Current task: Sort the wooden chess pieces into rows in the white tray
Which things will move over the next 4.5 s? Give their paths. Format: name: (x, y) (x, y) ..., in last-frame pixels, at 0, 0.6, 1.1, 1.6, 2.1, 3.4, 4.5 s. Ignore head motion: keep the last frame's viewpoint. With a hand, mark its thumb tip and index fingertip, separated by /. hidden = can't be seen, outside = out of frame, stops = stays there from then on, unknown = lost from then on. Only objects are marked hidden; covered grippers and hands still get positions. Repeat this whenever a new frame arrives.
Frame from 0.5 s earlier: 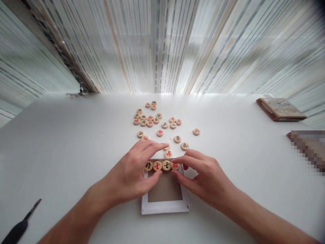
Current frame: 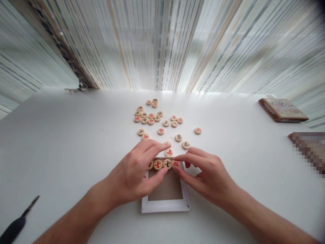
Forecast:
wooden chess piece with red 相 character: (151, 116) (151, 116) (151, 116) (151, 116) (150, 117) (182, 156) (182, 157)
left hand: (162, 166)/(172, 149) (148, 136)/(152, 134) (135, 110)/(138, 108) (131, 111)/(133, 110) (131, 113)/(136, 111) (184, 158)/(190, 153) (185, 160)/(187, 149)
right hand: (178, 165)/(173, 164) (187, 144)/(184, 150) (193, 132)/(188, 135) (164, 108)/(162, 112) (149, 117)/(150, 116) (182, 159)/(184, 155) (185, 156)/(181, 151)

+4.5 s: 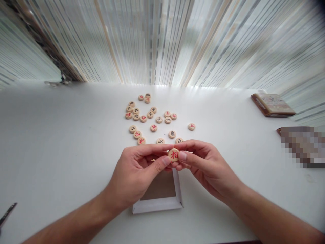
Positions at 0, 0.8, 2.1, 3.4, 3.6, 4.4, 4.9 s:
wooden chess piece with red 相 character: (174, 155) (179, 159) (180, 164) (174, 156) (175, 155) (176, 158) (177, 161)
left hand: (178, 158)/(180, 146) (178, 165)/(187, 151) (175, 172)/(193, 159) (171, 161)/(175, 148) (173, 160)/(176, 147) (174, 163)/(175, 154) (177, 168)/(181, 154)
right hand: (177, 154)/(174, 148) (172, 171)/(176, 158) (171, 184)/(177, 172) (177, 161)/(173, 149) (177, 158)/(173, 149) (177, 157)/(176, 176) (173, 181)/(173, 168)

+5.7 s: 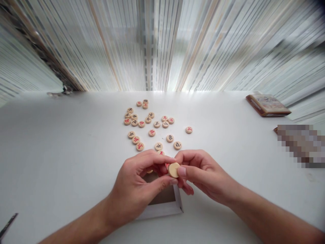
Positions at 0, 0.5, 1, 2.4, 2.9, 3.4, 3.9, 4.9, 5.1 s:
wooden chess piece with red 相 character: (174, 170) (176, 173) (176, 175) (171, 164) (170, 164) (168, 165) stops
left hand: (175, 177)/(179, 165) (175, 177)/(183, 166) (175, 178)/(181, 166) (171, 166)/(171, 155) (149, 146)/(153, 143) (151, 146)/(154, 143) (149, 144)/(153, 141) (135, 132)/(138, 130) (136, 133)/(139, 132)
right hand: (174, 171)/(177, 177) (167, 189)/(179, 179) (171, 182)/(178, 183) (173, 171)/(171, 165) (174, 167)/(175, 165) (172, 170)/(172, 169) (172, 169)/(171, 168) (183, 138)/(186, 148) (183, 139)/(187, 149)

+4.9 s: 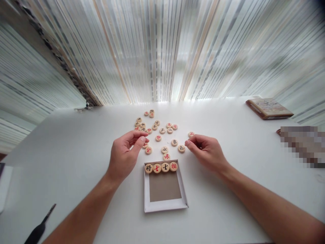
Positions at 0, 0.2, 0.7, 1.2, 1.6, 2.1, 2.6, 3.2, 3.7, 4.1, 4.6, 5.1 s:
wooden chess piece with black 象 character: (174, 143) (174, 143) (174, 143) (174, 143) (174, 143) (174, 143) (174, 143) (174, 143) (174, 143) (174, 142) (166, 154) (166, 160)
left hand: (146, 137)/(148, 136) (146, 138)/(149, 138) (151, 131)/(154, 131) (141, 137)/(143, 135) (143, 140)/(145, 138) (141, 138)/(143, 137) (141, 139)/(144, 138) (142, 139)/(144, 138) (143, 140)/(145, 140) (145, 141)/(147, 141) (160, 153)/(164, 152) (170, 162)/(174, 161)
right hand: (186, 142)/(190, 150) (186, 142)/(190, 151) (186, 142)/(190, 151) (185, 143)/(189, 152) (188, 139)/(192, 149) (187, 141)/(191, 150) (185, 142)/(190, 151) (185, 142)/(188, 150) (182, 145)/(180, 143) (176, 146)/(174, 139) (169, 157)/(168, 150) (169, 164)/(166, 159)

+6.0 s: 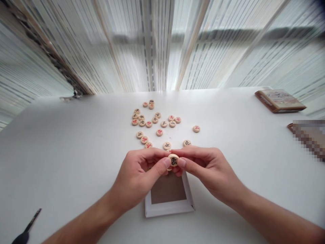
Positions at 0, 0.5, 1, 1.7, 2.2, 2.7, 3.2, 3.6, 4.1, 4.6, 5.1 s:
wooden chess piece with black 象 character: (173, 161) (175, 158) (180, 163) (178, 161) (184, 165) (185, 165) (179, 162) stops
left hand: (175, 160)/(180, 161) (177, 164)/(177, 153) (180, 170)/(180, 160) (179, 171)/(180, 158) (177, 173)/(188, 163) (180, 174)/(191, 166) (172, 168)/(177, 161) (173, 168)/(180, 163) (175, 169)/(179, 160) (178, 170)/(179, 156) (176, 166)/(180, 161)
right hand: (176, 161)/(169, 152) (177, 159)/(171, 151) (174, 182)/(176, 160) (176, 170)/(170, 157) (173, 183)/(178, 171) (174, 179)/(175, 173) (180, 170)/(170, 165) (181, 170)/(176, 165) (180, 168)/(177, 156) (180, 166)/(173, 157) (179, 173)/(178, 162)

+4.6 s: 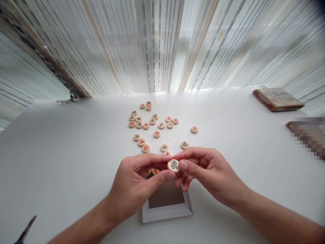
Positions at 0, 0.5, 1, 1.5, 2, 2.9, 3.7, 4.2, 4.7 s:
wooden chess piece with black 象 character: (174, 165) (173, 166) (175, 168) (179, 173) (177, 170) (181, 176) (181, 175) (179, 168) (176, 171)
left hand: (174, 174)/(176, 159) (173, 170)/(176, 165) (174, 178)/(177, 160) (177, 181)/(190, 171) (179, 177)/(184, 162) (179, 182)/(189, 166) (175, 180)/(187, 166) (176, 179)/(182, 162) (177, 177)/(178, 164)
right hand: (176, 170)/(169, 160) (175, 177)/(174, 166) (176, 174)/(178, 176) (174, 182)/(183, 178) (181, 183)/(179, 173) (179, 176)/(185, 180) (183, 202)/(186, 177) (178, 182)/(178, 172) (180, 178)/(174, 168)

